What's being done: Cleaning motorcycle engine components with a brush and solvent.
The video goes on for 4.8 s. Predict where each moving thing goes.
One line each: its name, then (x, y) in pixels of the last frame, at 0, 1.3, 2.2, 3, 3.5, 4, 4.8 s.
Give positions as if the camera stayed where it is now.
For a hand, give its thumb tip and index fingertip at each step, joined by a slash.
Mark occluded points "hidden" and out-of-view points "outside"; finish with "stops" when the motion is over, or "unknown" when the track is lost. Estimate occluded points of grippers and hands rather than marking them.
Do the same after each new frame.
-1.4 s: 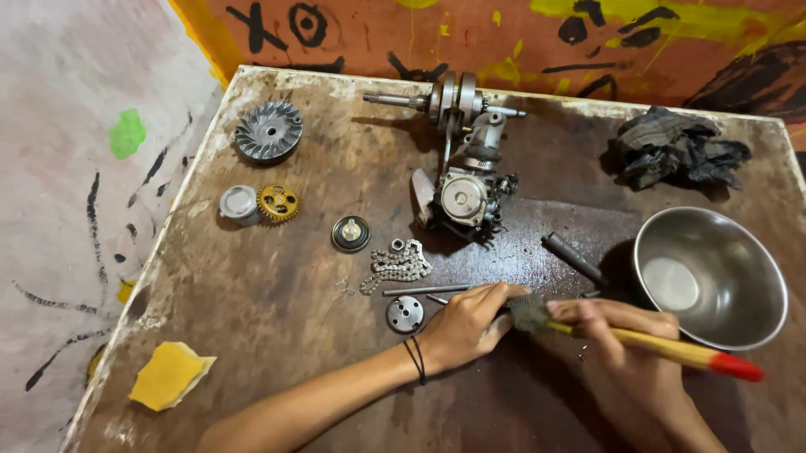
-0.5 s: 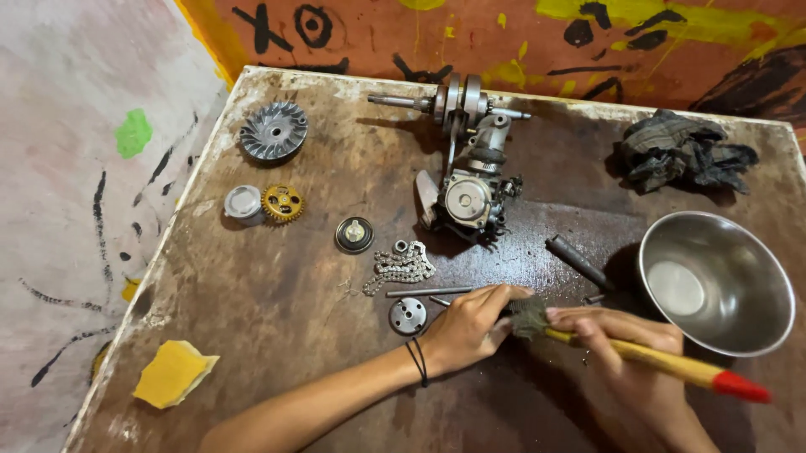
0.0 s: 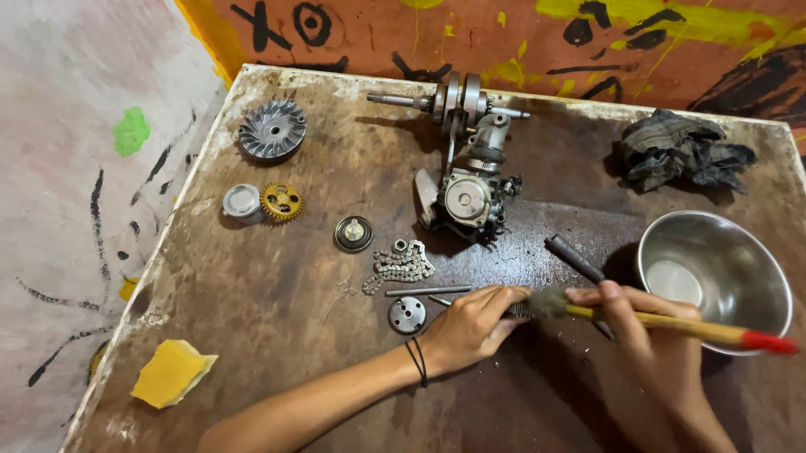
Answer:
wooden paintbrush with red tip: (661, 323) (658, 306) (672, 320) (660, 322) (664, 314) (672, 309) (669, 320)

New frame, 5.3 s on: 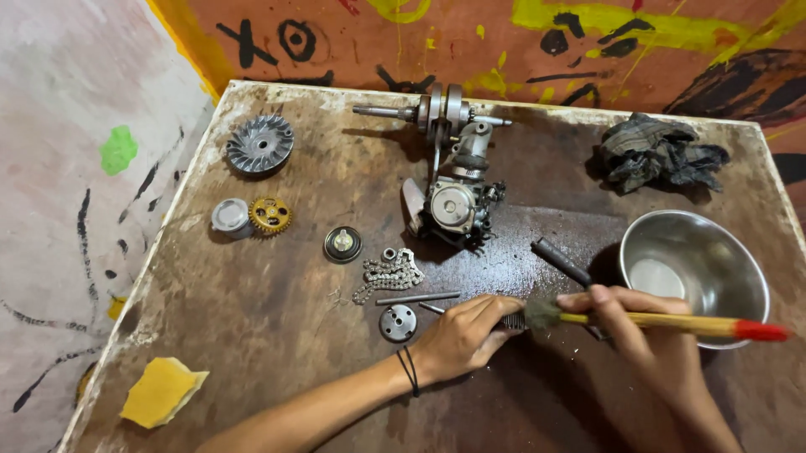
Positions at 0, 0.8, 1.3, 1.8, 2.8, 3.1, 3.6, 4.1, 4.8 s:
wooden paintbrush with red tip: (655, 322) (620, 309) (637, 316) (673, 332) (647, 312) (633, 307) (654, 330) (669, 335) (661, 322)
right hand: (594, 291)/(575, 294) (583, 290)/(579, 294) (588, 296)/(576, 300) (625, 306)/(594, 322) (602, 289)/(585, 292) (588, 289)/(581, 299) (601, 305)/(581, 314) (613, 305)/(581, 314) (625, 293)/(593, 310)

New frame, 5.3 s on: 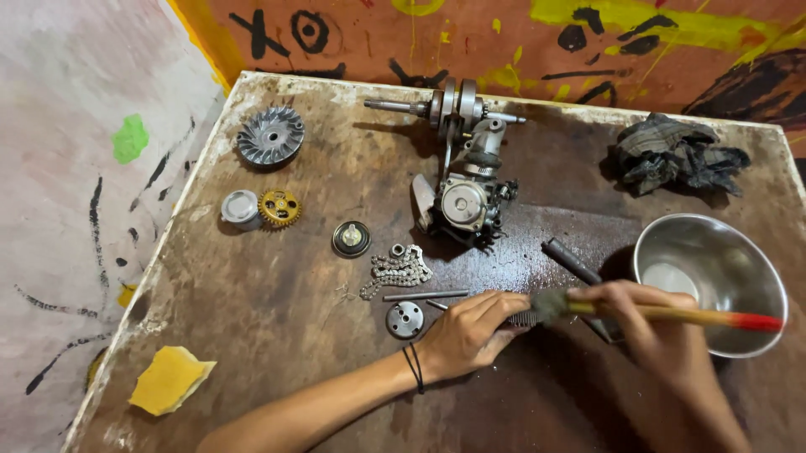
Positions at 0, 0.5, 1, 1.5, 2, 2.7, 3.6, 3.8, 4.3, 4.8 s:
wooden paintbrush with red tip: (655, 313) (651, 330) (688, 334) (646, 322) (670, 324) (638, 325) (649, 314) (648, 320) (667, 318) (639, 302)
left hand: (510, 334)/(527, 303) (508, 334)/(528, 300) (509, 334)/(523, 305) (513, 331)/(524, 301) (518, 328)/(520, 287) (517, 337)/(522, 286) (513, 329)/(522, 303) (517, 330)/(521, 303) stops
right hand: (618, 289)/(595, 298) (597, 309)/(585, 304) (668, 310)/(606, 328) (612, 297)/(585, 302) (620, 290)/(588, 299) (587, 304)/(567, 307) (605, 290)/(584, 297) (605, 291)/(581, 298) (622, 287)/(588, 304) (599, 281)/(573, 294)

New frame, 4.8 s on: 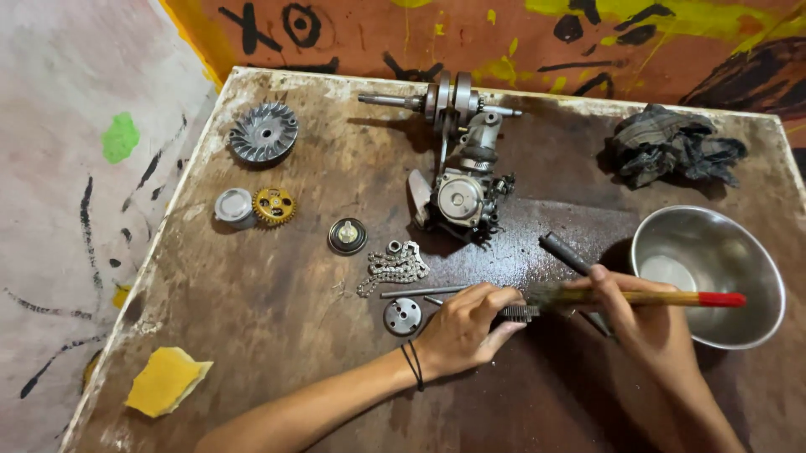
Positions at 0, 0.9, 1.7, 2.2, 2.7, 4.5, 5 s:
wooden paintbrush with red tip: (640, 298) (613, 305) (646, 310) (655, 304) (656, 330) hidden hidden
small gray steel gear: (518, 312) (520, 316) (515, 316) (515, 319) (379, 211) (306, 195) (306, 195)
carburetor slide with black round diaphragm: (346, 235) (346, 235) (346, 235) (346, 235) (346, 235) (321, 269) (386, 290)
left hand: (520, 331)/(515, 299) (522, 332)/(511, 300) (516, 334)/(520, 289) (515, 336)/(518, 294) (385, 225)/(383, 200) (358, 270)/(340, 230) (404, 272)/(417, 242)
right hand: (599, 277)/(574, 290) (581, 290)/(564, 297) (599, 286)/(575, 301) (612, 285)/(590, 294) (673, 310)/(631, 322) unknown

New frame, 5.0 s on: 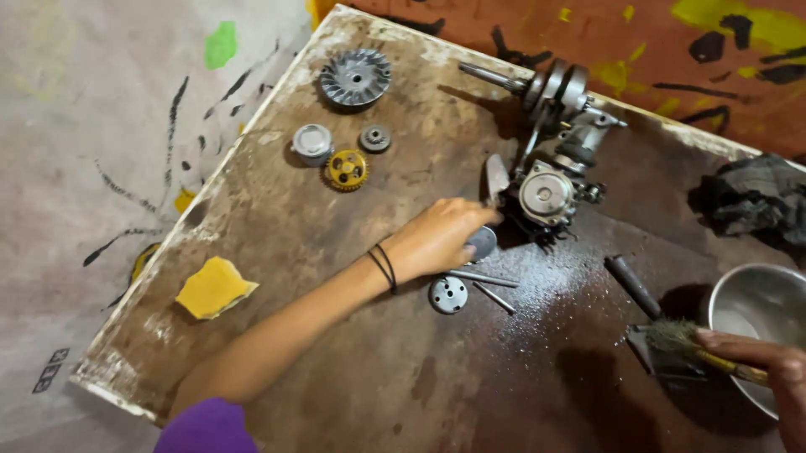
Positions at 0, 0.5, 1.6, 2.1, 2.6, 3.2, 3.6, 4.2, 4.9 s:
wooden paintbrush with red tip: hidden hidden outside outside outside (659, 339) (647, 343) (627, 351) (627, 368)
carburetor slide with black round diaphragm: (477, 243) (655, 305) (695, 320) (693, 327) (685, 326) (656, 311) (636, 309) (625, 311) (633, 307)
left hand: (475, 243)/(497, 219) (612, 302)/(622, 285) (608, 345)/(631, 291) (612, 350)/(632, 306) (600, 352)/(632, 305) (594, 341)/(618, 295) (587, 339)/(612, 301) (570, 339)/(606, 301) (571, 333)/(609, 299)

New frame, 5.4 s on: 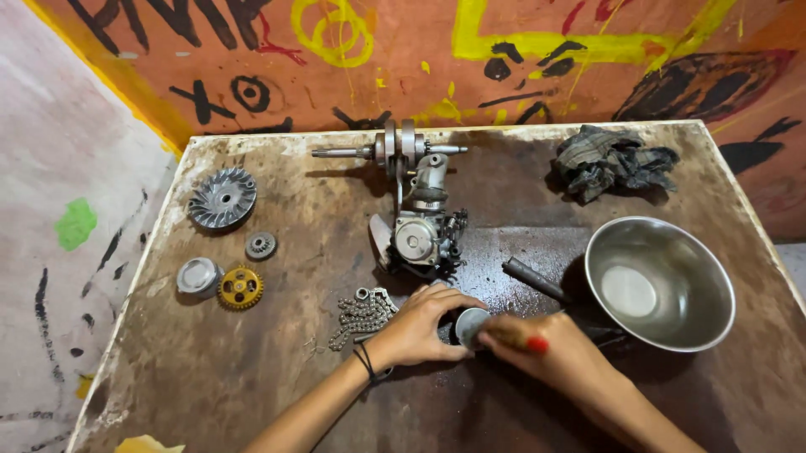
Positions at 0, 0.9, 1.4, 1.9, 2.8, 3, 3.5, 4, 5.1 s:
wooden paintbrush with red tip: (513, 337) (512, 331) (509, 353) (511, 321) (503, 354) (503, 342) (519, 322) (503, 347) (502, 347)

